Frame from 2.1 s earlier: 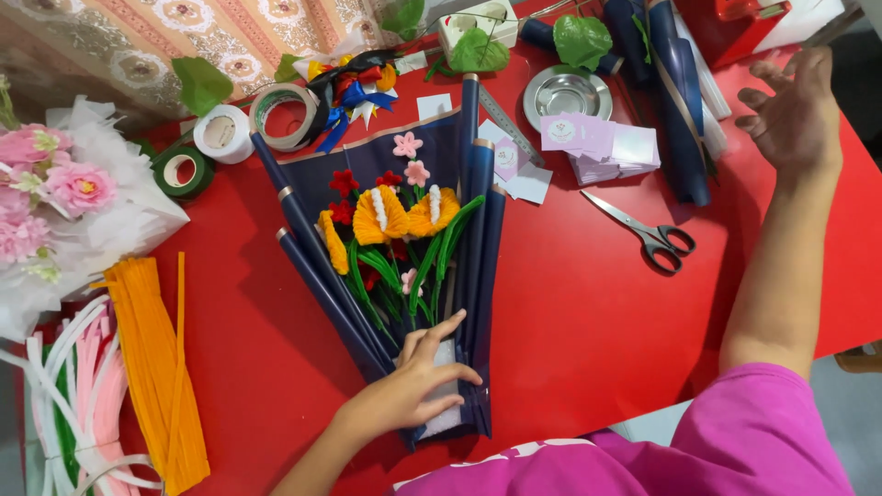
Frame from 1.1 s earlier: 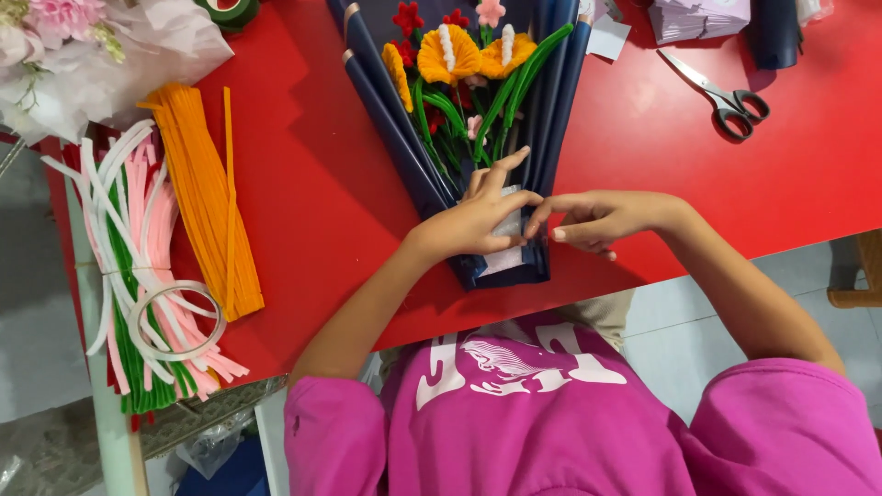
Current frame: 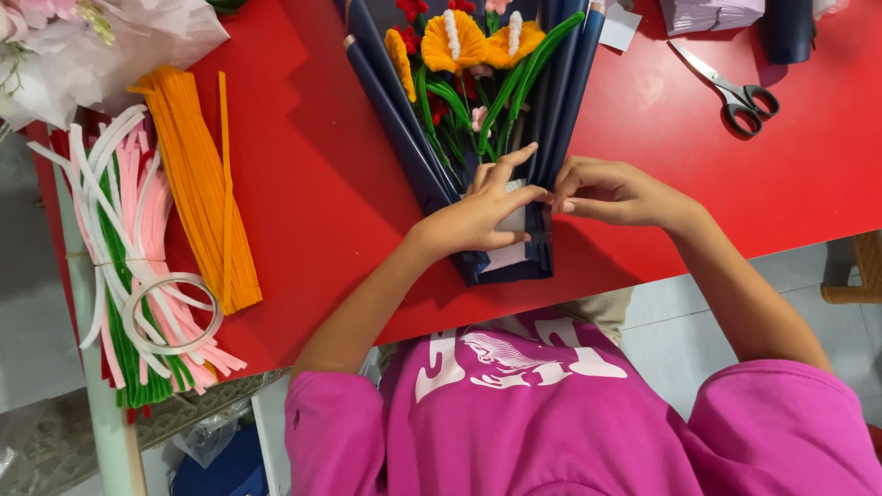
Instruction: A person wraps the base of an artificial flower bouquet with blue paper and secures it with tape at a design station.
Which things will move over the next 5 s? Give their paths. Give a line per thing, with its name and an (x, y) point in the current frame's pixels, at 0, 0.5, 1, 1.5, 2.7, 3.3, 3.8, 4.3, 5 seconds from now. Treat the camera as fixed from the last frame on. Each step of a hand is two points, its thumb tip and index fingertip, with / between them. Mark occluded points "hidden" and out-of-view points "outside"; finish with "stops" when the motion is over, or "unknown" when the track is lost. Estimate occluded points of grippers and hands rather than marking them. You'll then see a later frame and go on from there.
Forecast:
piece of clear tape: (550, 197) (558, 182) (549, 197) (538, 215) (552, 243) (558, 232) (575, 219) (556, 213) (541, 216)
left hand: (529, 242)/(545, 197) (529, 239)/(549, 187) (523, 201)/(542, 191) (542, 205)/(532, 199) (561, 230)/(567, 222) (544, 220)/(558, 222) (541, 218)/(555, 227) (511, 205)/(534, 221) (522, 215)/(533, 206)
right hand: (564, 209)/(556, 210) (557, 228)/(557, 185) (551, 236)/(541, 209) (547, 236)/(536, 223) (572, 247)/(551, 247) (569, 249)/(559, 234) (576, 215)/(577, 206) (566, 229)/(564, 216) (566, 224)/(560, 221)

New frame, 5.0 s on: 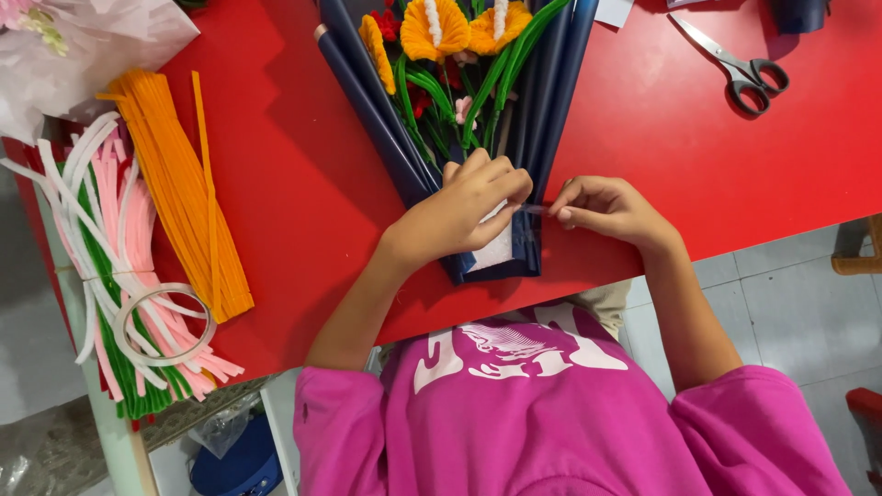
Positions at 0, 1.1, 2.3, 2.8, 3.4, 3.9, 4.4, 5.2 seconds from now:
piece of clear tape: (533, 209) (515, 202) hidden hidden hidden hidden hidden hidden
left hand: (513, 210)/(524, 201) (486, 207)/(492, 200) (476, 253)/(483, 210) (477, 251)/(484, 207) (471, 246)/(477, 209) (485, 250)/(493, 210) (466, 249)/(474, 213) (470, 249)/(486, 208)
right hand: (561, 215)/(554, 212) (537, 208)/(530, 198) (521, 246)/(509, 208) (521, 247)/(516, 209) (522, 248)/(514, 209) (523, 245)/(511, 212) (521, 242)/(512, 215) (528, 234)/(499, 210)

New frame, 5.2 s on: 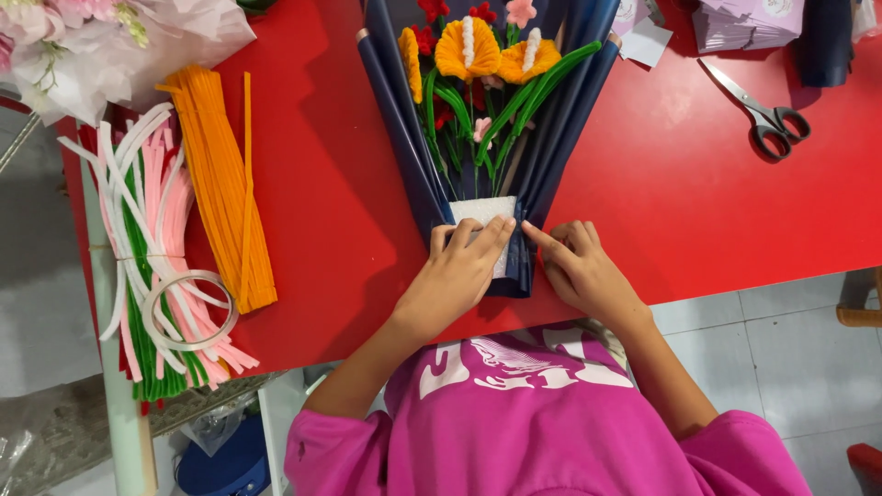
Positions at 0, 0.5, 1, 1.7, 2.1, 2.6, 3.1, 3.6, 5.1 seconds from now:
left hand: (492, 262)/(512, 223) (466, 249)/(481, 203) (448, 263)/(460, 222) (409, 146)/(424, 157) (388, 158)/(404, 149) (316, 40)/(369, 2) (400, 232)/(411, 238) (433, 241)/(435, 234) (477, 267)/(472, 254)
right hand: (549, 253)/(524, 227) (565, 259)/(553, 223) (553, 260)/(532, 228) (512, 254)/(497, 234) (458, 273)/(432, 256) (459, 273)/(436, 257) (461, 271)/(441, 251) (555, 245)/(572, 179) (543, 262)/(549, 213)

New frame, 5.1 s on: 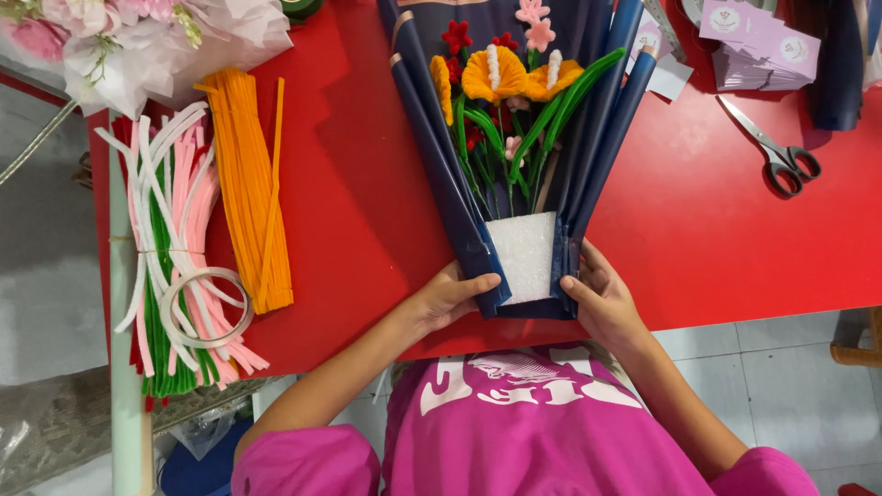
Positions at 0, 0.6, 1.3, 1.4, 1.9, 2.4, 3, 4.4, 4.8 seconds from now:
artificial flower bouquet in blue paper: (511, 141) (529, 140) (530, 91) (545, 73) (656, 26) (695, 71) (843, 13) (685, 67) (700, 74)
left hand: (500, 279)/(494, 266) (508, 320)/(496, 300) (508, 281)/(499, 264) (512, 273)/(502, 254) (529, 209)/(540, 155) outside/(615, 5) (622, 206)/(615, 123) (593, 253)/(590, 224) (595, 252)/(591, 229)
right hand: (564, 278)/(571, 230) (561, 309)/(561, 269) (554, 259)/(548, 223) (556, 253)/(551, 213) (597, 214)/(601, 172) (635, 252)/(641, 216) (689, 202)/(741, 159) (639, 217)/(666, 191) (629, 221)/(672, 174)

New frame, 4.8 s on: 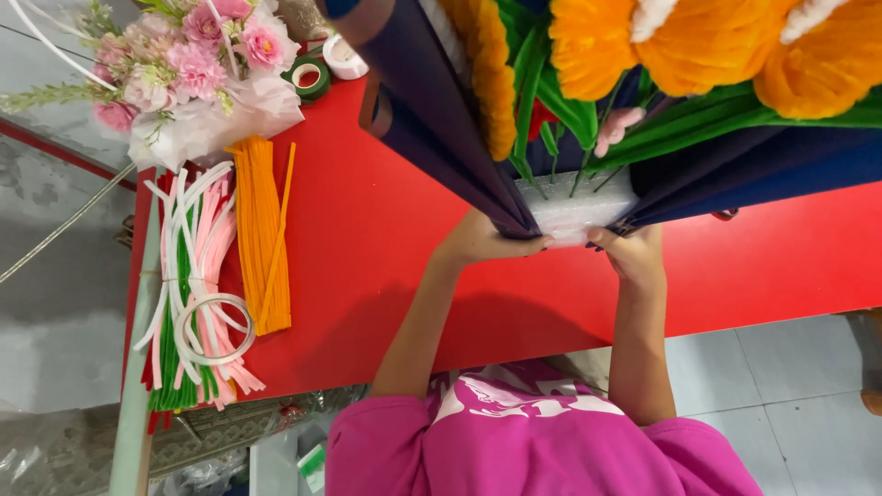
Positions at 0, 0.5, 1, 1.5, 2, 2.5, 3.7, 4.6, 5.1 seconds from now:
artificial flower bouquet in blue paper: (606, 110) (623, 83) (729, 65) (872, 214) (829, 131) (645, 102) (422, 76) (485, 61) (476, 61)
left hand: (545, 255)/(539, 236) (548, 236)/(534, 223) (588, 191)/(600, 137) (602, 232)/(635, 195) (575, 221)/(601, 183) (636, 293)/(612, 186) (537, 227)/(528, 192) (532, 250)/(517, 231) (522, 235)/(507, 206)
right hand: (578, 234)/(608, 193) (577, 222)/(603, 184) (667, 183)/(646, 167) (759, 244)/(776, 239) (747, 239)/(777, 197) (638, 223)/(684, 205) (564, 213)/(603, 161) (547, 228)/(568, 192) (549, 222)/(561, 197)

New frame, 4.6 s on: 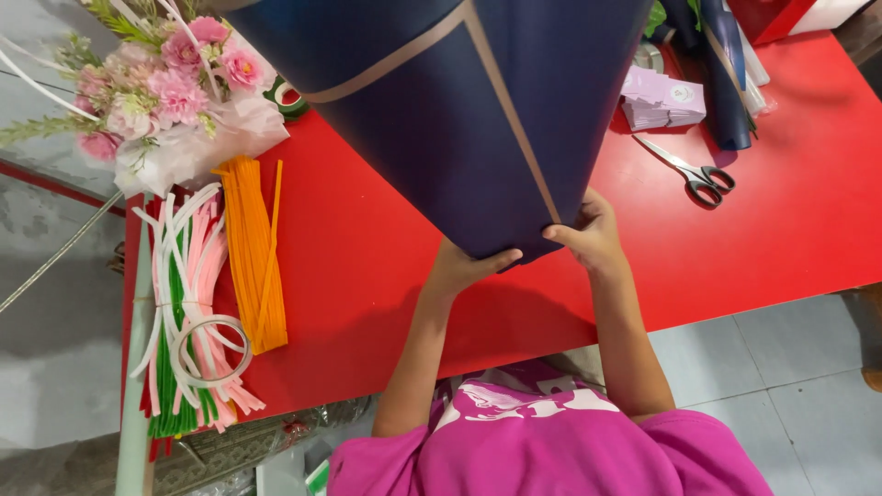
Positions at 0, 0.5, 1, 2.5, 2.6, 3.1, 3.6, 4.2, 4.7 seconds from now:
artificial flower bouquet in blue paper: (462, 76) (453, 76) (442, 51) (398, 94) (400, 94) (392, 102) (384, 105) stops
left hand: (520, 258)/(505, 241) (510, 243)/(493, 216) (492, 244)/(456, 205) (486, 264)/(461, 239) (485, 265)/(460, 237) (479, 274)/(459, 249) (475, 273)/(454, 250) stops
right hand: (535, 234)/(554, 197) (537, 228)/(547, 202) (593, 222)/(597, 174) outside outside outside/(819, 23) (800, 0)/(808, 21) outside/(814, 19) outside/(829, 24)

